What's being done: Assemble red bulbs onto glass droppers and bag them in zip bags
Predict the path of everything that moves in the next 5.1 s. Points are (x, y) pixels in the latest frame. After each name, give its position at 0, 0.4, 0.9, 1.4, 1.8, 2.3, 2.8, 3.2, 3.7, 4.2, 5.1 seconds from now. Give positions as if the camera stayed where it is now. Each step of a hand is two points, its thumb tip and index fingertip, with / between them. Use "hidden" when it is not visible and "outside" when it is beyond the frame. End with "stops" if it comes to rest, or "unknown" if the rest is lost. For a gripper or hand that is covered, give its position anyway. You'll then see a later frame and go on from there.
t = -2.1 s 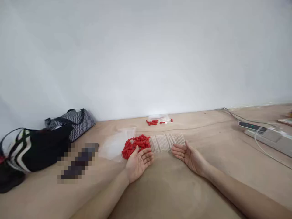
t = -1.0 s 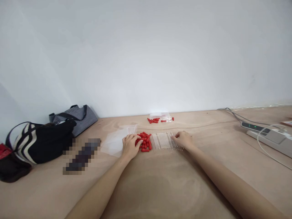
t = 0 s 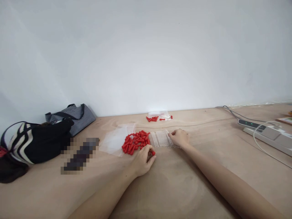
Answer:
red rubber bulb: (152, 153) (152, 155) (152, 156) (156, 151) (155, 151) (157, 153) (159, 153) stops
clear glass dropper tube: (170, 136) (169, 149) (168, 154) (165, 149) (164, 150) (165, 153) (166, 154) (167, 154) (166, 155) (165, 155) (167, 154)
left hand: (154, 157)/(154, 154) (153, 156)/(152, 156) (153, 157)/(156, 157) (157, 154)/(159, 152) (157, 154)/(158, 151) (159, 155)/(160, 155) (161, 154)/(163, 154) (161, 153)/(164, 154) (161, 154)/(164, 156) (161, 154)/(164, 157) (161, 156)/(162, 154)
right hand: (169, 133)/(171, 137) (171, 150)/(172, 150) (168, 156)/(166, 155) (167, 150)/(166, 152) (165, 152)/(166, 154) (166, 153)/(166, 156) (168, 153)/(167, 156) (168, 152)/(168, 155) (167, 154)/(166, 156) (165, 153)/(165, 155) (170, 152)/(169, 155)

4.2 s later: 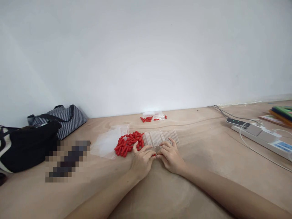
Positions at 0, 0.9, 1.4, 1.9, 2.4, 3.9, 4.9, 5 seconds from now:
red rubber bulb: (153, 156) (153, 156) (178, 132) stops
clear glass dropper tube: (158, 156) (161, 155) (183, 137) hidden hidden (183, 140) stops
red rubber bulb: hidden hidden hidden hidden (148, 152) (150, 156) stops
left hand: (154, 155)/(157, 158) (155, 157)/(155, 155) (142, 144)/(142, 140) (144, 144)/(141, 147) (146, 153)/(146, 155) (152, 157)/(154, 157) stops
right hand: (159, 154)/(158, 156) (164, 153)/(163, 155) (183, 135)/(184, 139) (175, 133)/(178, 135) (176, 131)/(178, 134) (165, 159)/(161, 158) stops

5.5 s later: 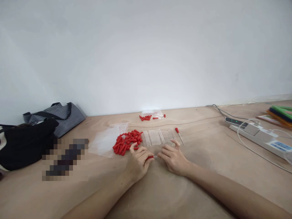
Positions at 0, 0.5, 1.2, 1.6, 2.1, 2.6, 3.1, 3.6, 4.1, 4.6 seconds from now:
red rubber bulb: (151, 158) (149, 156) (174, 129) stops
clear glass dropper tube: (157, 157) (157, 156) (177, 135) hidden hidden hidden (179, 138) stops
red rubber bulb: hidden hidden hidden hidden hidden (144, 141) (152, 161) (152, 155) stops
clear glass dropper tube: hidden hidden hidden hidden hidden (167, 130) (164, 156) (162, 154) (160, 155) (159, 155)
left hand: (152, 157)/(153, 160) (153, 155)/(151, 155) (145, 152)/(146, 146) (140, 145)/(139, 140) (136, 138)/(135, 139) (140, 142)/(141, 143) (152, 164)/(154, 157) (151, 155)/(154, 155) stops
right hand: (164, 156)/(160, 158) (161, 155)/(159, 156) (177, 132)/(178, 139) (175, 133)/(176, 136) (176, 133)/(177, 135) (171, 134)/(172, 135) (170, 156)/(169, 156) (164, 153)/(163, 155) (163, 155)/(162, 157) (163, 154)/(161, 157)

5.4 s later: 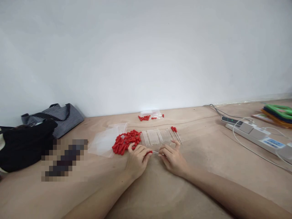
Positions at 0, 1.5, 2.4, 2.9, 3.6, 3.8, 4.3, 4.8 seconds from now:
red rubber bulb: (150, 152) (150, 156) (150, 157) (149, 155) (151, 149) (168, 126) (170, 128) (170, 128)
clear glass dropper tube: (157, 153) (157, 155) (156, 157) (156, 153) (159, 148) (175, 132) (173, 134) hidden
left hand: (150, 153)/(152, 154) (152, 156)/(153, 159) (154, 157)/(153, 160) (152, 155)/(153, 150) (151, 155)/(151, 145) (140, 148)/(139, 137) (137, 144)/(136, 140) (139, 135)/(137, 139)
right hand: (161, 153)/(160, 157) (162, 154)/(159, 156) (158, 155)/(157, 159) (165, 152)/(160, 153) (165, 148)/(163, 149) (176, 133)/(176, 136) (175, 133)/(175, 135) (174, 132)/(173, 135)

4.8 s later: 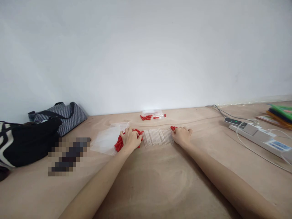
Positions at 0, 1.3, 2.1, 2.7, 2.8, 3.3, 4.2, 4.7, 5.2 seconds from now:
red rubber bulb: hidden (154, 154) (152, 152) (153, 154) (153, 154) (154, 156) (152, 153) (171, 125) (170, 127)
clear glass dropper tube: hidden (161, 151) (159, 153) (160, 155) (160, 155) (158, 156) (160, 153) (177, 132) (175, 133)
left hand: (141, 134)/(139, 138) (154, 155)/(157, 155) (153, 152)/(154, 153) (154, 155)/(156, 157) (154, 155)/(156, 157) (156, 156)/(157, 158) (153, 153)/(156, 156) (148, 151)/(148, 142) (146, 150)/(147, 144)
right hand: (176, 132)/(174, 135) (163, 151)/(163, 153) (162, 155)/(159, 155) (165, 154)/(161, 155) (166, 155)/(161, 155) (162, 154)/(160, 157) (165, 152)/(163, 155) (178, 132)/(178, 136) (175, 132)/(175, 134)

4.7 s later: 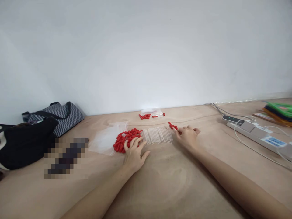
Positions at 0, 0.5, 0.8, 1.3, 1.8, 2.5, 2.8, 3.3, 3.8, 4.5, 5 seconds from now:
clear glass dropper tube: hidden hidden hidden (168, 128) (160, 150) (161, 151) (160, 151) (158, 149) (158, 153) stops
left hand: (147, 151)/(147, 142) (145, 149)/(146, 144) (136, 141)/(134, 140) (132, 138)/(135, 136) (131, 138)/(135, 131) (149, 157)/(152, 151) (150, 151)/(152, 152) (151, 151)/(152, 151) (150, 153)/(153, 155) (152, 155)/(153, 156) (154, 155)/(154, 155)
right hand: (177, 130)/(177, 135) (173, 131)/(174, 133) (172, 132)/(173, 135) (170, 131)/(171, 134) (167, 150)/(166, 152) (166, 152)/(164, 152) (164, 150)/(164, 152) (162, 150)/(159, 151) (163, 154)/(159, 155) (160, 153)/(159, 156) (160, 151)/(159, 155)

